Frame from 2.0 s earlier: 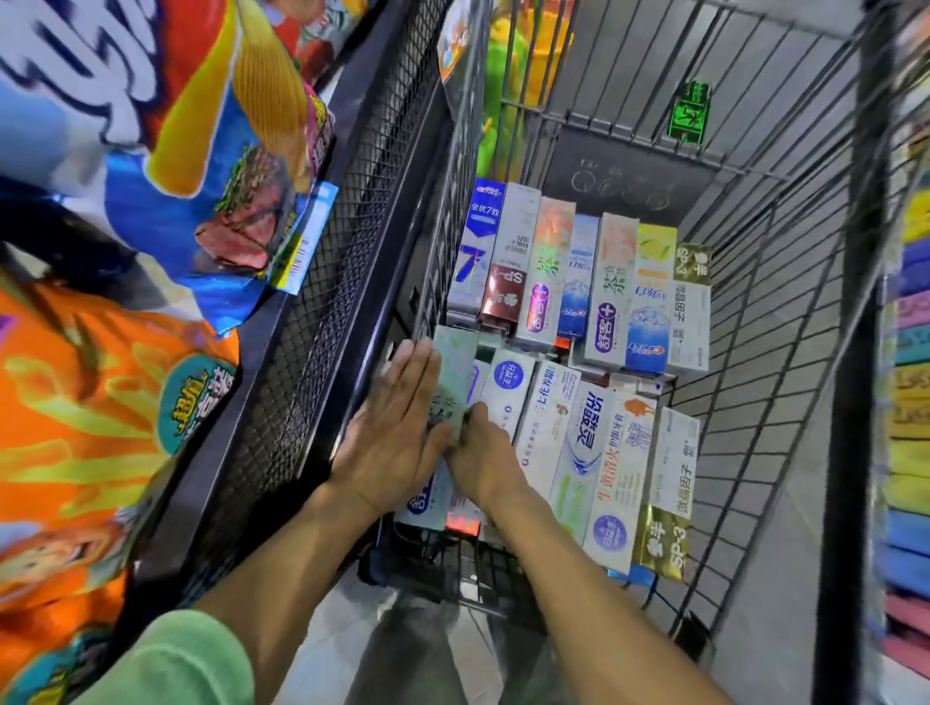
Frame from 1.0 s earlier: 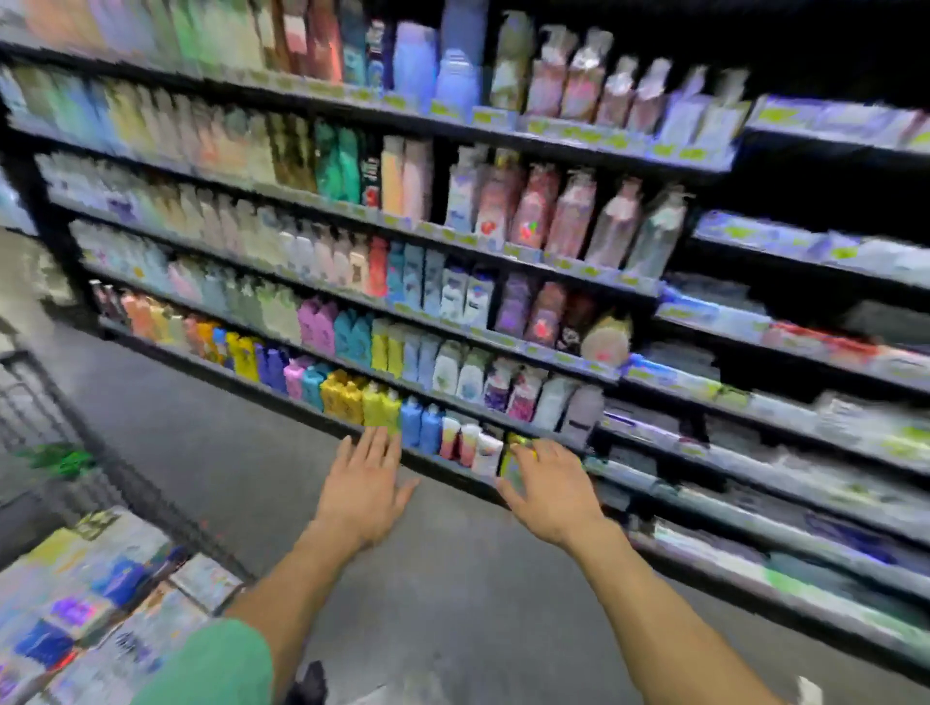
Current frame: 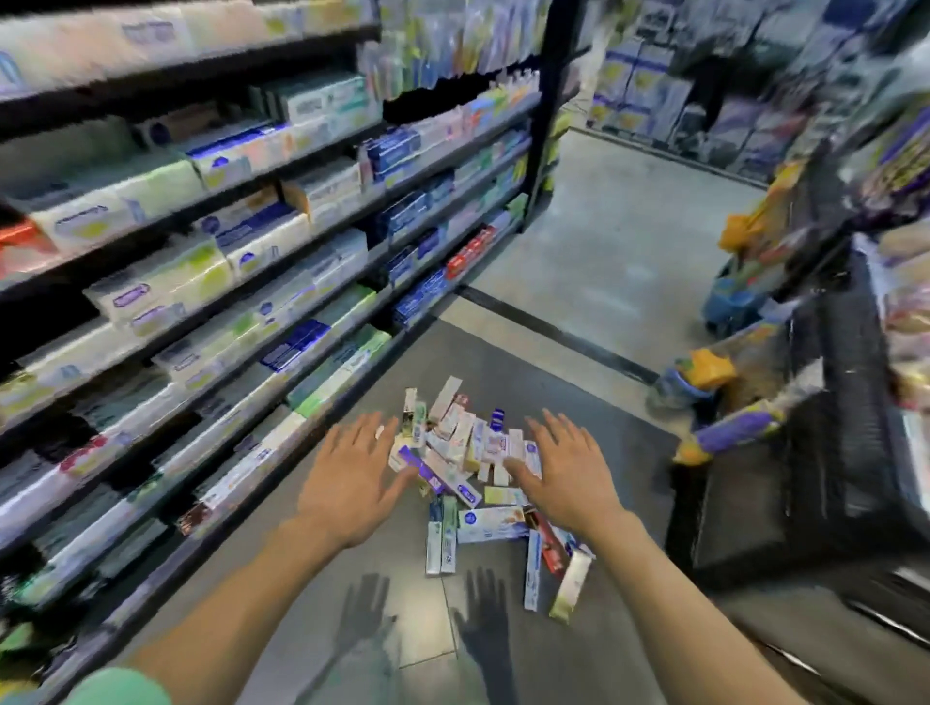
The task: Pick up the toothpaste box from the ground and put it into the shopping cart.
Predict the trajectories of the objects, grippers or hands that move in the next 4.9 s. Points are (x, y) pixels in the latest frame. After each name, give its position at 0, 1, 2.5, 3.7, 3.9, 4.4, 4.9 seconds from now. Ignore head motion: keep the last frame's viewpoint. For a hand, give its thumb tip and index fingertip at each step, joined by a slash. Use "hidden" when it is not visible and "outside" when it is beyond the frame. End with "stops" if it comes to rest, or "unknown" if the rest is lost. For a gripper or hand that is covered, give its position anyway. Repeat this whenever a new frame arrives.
blue and white SP-1 toothpaste box: (433, 541) (433, 541) (429, 537) (435, 490) (434, 449) (370, 298) (144, 299)
green and white toothpaste box: (449, 533) (449, 533) (451, 539) (470, 491) (475, 446) (445, 289) (252, 259)
left hand: (415, 458)/(391, 418) (430, 531)/(423, 507) (436, 541)/(428, 527) (444, 500)/(436, 482) (452, 461)/(437, 443) (393, 308)/(376, 287) (182, 288)/(155, 279)
right hand: (506, 451)/(528, 413) (457, 544)/(473, 523) (454, 560)/(454, 557) (463, 506)/(468, 502) (463, 464)/(473, 462) (425, 325)/(444, 332) (247, 308)/(267, 308)

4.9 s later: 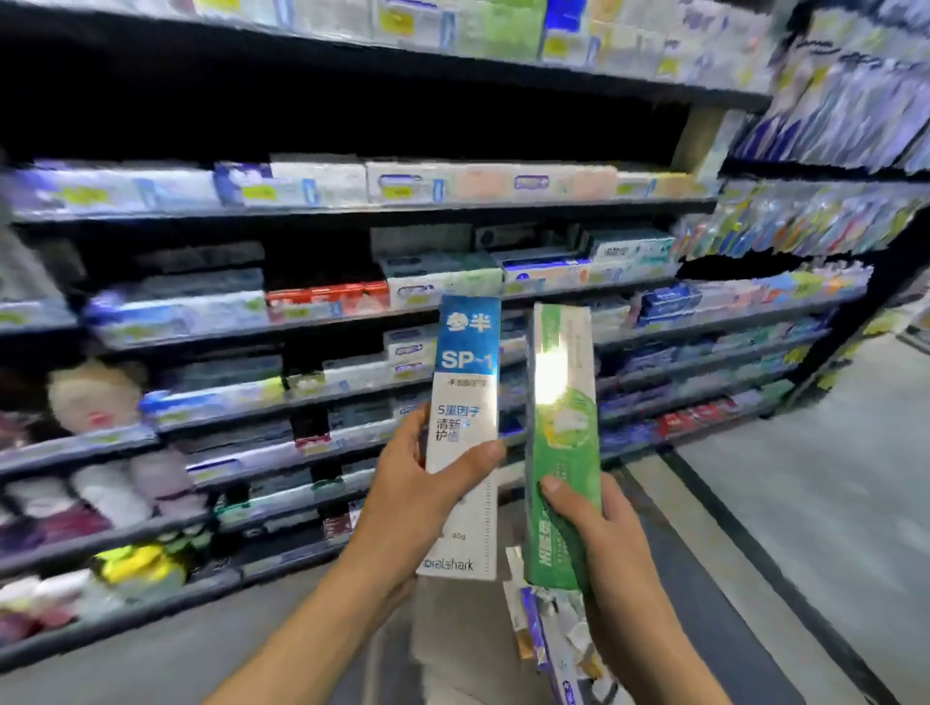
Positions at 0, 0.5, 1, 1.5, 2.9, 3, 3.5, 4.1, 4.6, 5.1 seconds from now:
blue and white SP-1 toothpaste box: (462, 436) outside hidden hidden hidden hidden hidden hidden hidden hidden
green and white toothpaste box: (564, 443) outside hidden hidden hidden hidden hidden hidden hidden hidden
left hand: (500, 451)/(474, 415) outside unknown
right hand: (537, 489)/(541, 477) outside unknown

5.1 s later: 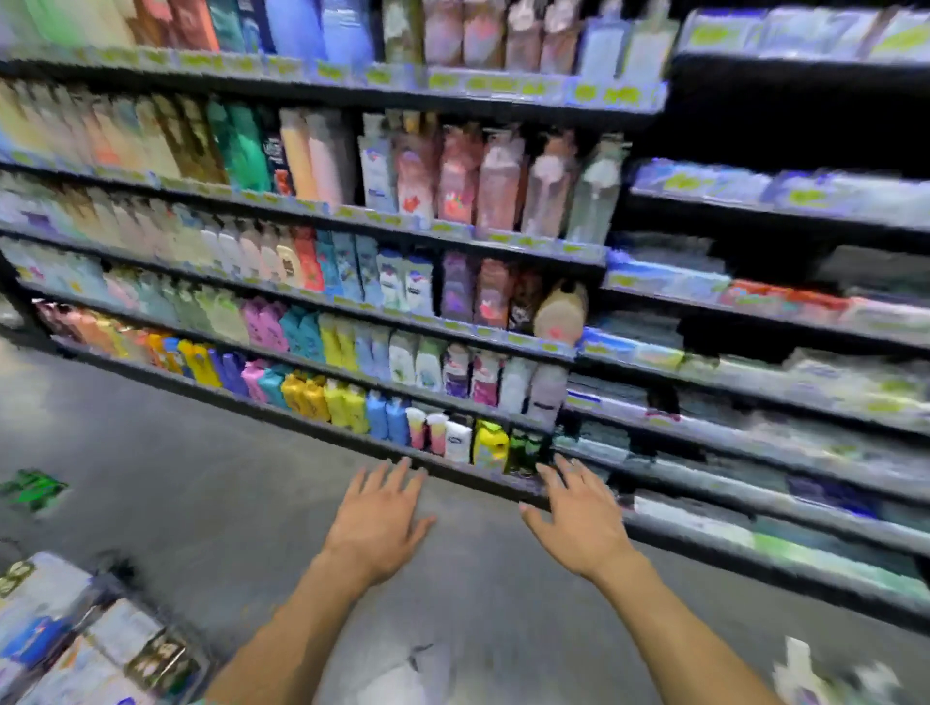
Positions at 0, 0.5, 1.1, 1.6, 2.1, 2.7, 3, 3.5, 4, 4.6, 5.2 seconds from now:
left hand: (434, 512)/(421, 465) (857, 620)/(856, 575) outside outside outside outside outside unknown
right hand: (523, 500)/(540, 463) outside outside outside outside outside outside unknown

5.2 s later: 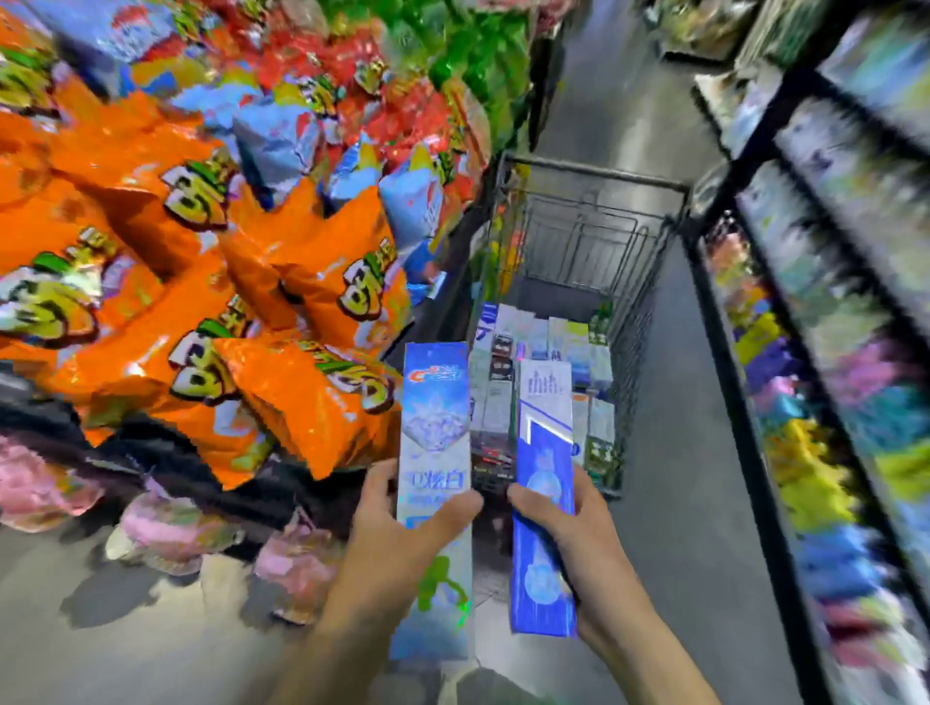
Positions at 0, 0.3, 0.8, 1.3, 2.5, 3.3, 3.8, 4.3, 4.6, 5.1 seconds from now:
light blue Crest 3D White toothpaste box: (434, 499) (526, 411) (551, 373) (535, 377) (549, 410) (549, 410) (549, 410) (549, 410) (549, 410) hidden
dark blue and white toothpaste box: (543, 497) (606, 451) (617, 427) (595, 422) (572, 437) (573, 413) (574, 419) (574, 419) (574, 419) hidden
left hand: (475, 507)/(439, 478) (563, 423)/(524, 395) (571, 374)/(559, 372) (553, 384)/(539, 377) (538, 404)/(521, 389) (510, 383)/(501, 369) (538, 438)/(541, 417) (644, 556)/(670, 516) outside unknown
right hand: (506, 501)/(520, 471) (573, 422)/(601, 419) (591, 387)/(615, 392) (582, 385)/(593, 388) (569, 410)/(582, 407) (567, 369)/(579, 360) (616, 437)/(644, 433) (724, 663)/(780, 670) outside unknown

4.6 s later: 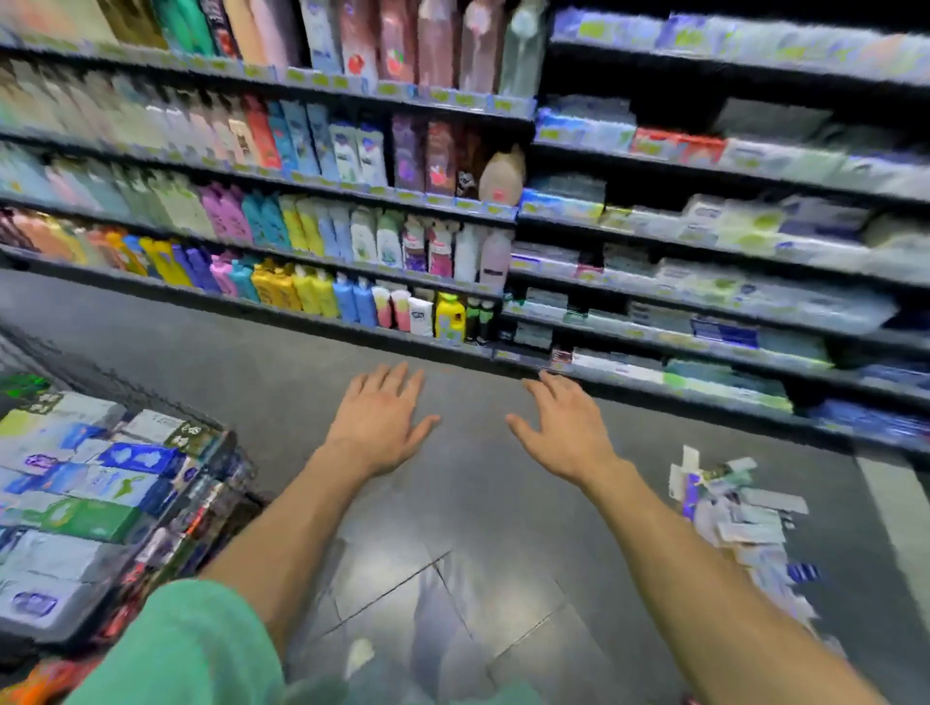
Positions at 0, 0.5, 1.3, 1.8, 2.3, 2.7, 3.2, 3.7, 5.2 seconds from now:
red Canban toothpaste box: hidden (715, 683) (715, 683) (715, 683) (709, 687) outside outside outside (402, 624)
white and gold SP-3 toothpaste box: hidden outside outside outside outside outside outside outside (348, 461)
left hand: (438, 411)/(420, 366) (791, 511)/(777, 464) (804, 659)/(806, 648) (703, 676)/(723, 680) (704, 676)/(728, 692) (731, 702)/(752, 693) outside outside (404, 545)/(353, 653)
right hand: (510, 413)/(528, 378) (899, 590)/(927, 586) outside outside outside outside outside outside (361, 469)/(285, 513)

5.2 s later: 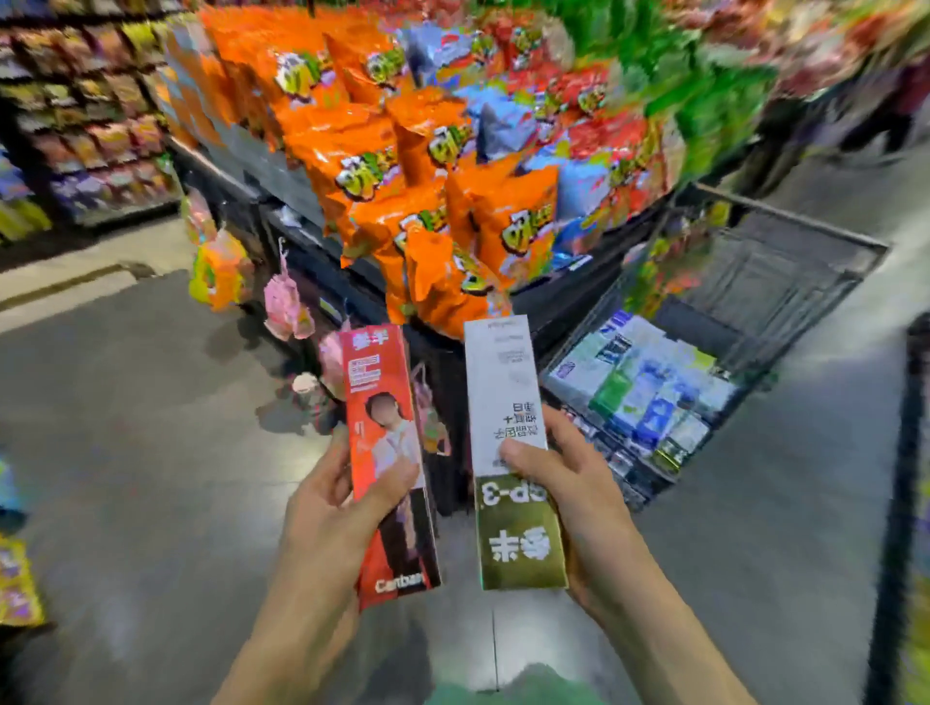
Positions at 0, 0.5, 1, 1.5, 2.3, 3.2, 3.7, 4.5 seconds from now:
red Canban toothpaste box: (389, 462) (700, 380) (719, 361) (689, 346) (656, 352) (713, 359) (725, 373) (761, 319)
white and gold SP-3 toothpaste box: (513, 452) (757, 429) (788, 400) (727, 399) (686, 423) (678, 434) stops
left hand: (431, 475)/(398, 436) (749, 401)/(691, 361) (728, 374)/(712, 363) (693, 361)/(683, 351) (662, 366)/(649, 356) (722, 369)/(701, 372) (734, 384)/(709, 377) (768, 338)/(758, 327)
right hand: (503, 460)/(498, 412) (752, 419)/(760, 399) (772, 378)/(803, 381) (702, 383)/(745, 379) (673, 415)/(690, 412) (748, 379)/(783, 366) (750, 368)/(780, 367) (783, 347)/(814, 356)

